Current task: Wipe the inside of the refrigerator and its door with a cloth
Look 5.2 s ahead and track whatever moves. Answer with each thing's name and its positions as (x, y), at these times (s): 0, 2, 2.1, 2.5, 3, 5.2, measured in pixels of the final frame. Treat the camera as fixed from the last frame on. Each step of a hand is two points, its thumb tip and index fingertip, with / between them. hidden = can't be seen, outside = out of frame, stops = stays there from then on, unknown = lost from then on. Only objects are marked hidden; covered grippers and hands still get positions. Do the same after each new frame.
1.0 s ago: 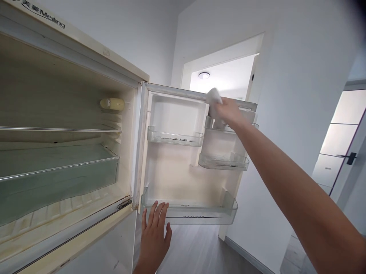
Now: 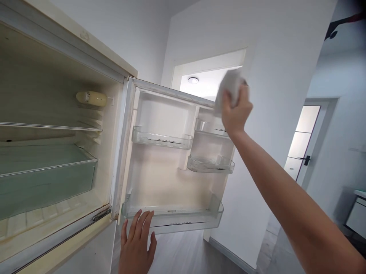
white cleaning cloth: (229, 90) (204, 118) (209, 119) (226, 122) (289, 97) (229, 149)
right hand: (227, 91)/(229, 87) (204, 123)/(206, 124) unknown

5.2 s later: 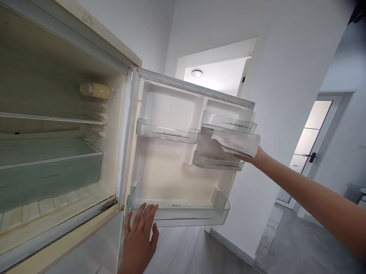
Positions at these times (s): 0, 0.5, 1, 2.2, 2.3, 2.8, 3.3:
white cleaning cloth: (237, 142) (248, 144) (261, 146) (220, 139) (219, 140) (228, 141) (220, 155)
left hand: (152, 224)/(157, 207) (151, 227)/(155, 209) (146, 232)/(150, 214) (150, 228)/(154, 211) stops

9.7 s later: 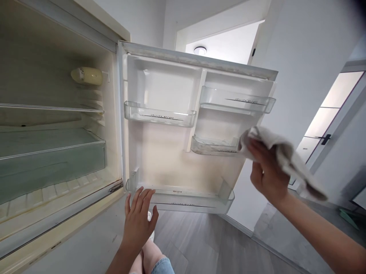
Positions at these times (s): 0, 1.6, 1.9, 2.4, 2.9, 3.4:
white cleaning cloth: (277, 155) (236, 172) (191, 176) (172, 172) (165, 139) (151, 156)
right hand: (255, 155)/(248, 141) (252, 173)/(248, 169) (208, 165)/(204, 165) (184, 162)/(181, 161) (153, 147)/(158, 133) (150, 171)/(140, 165)

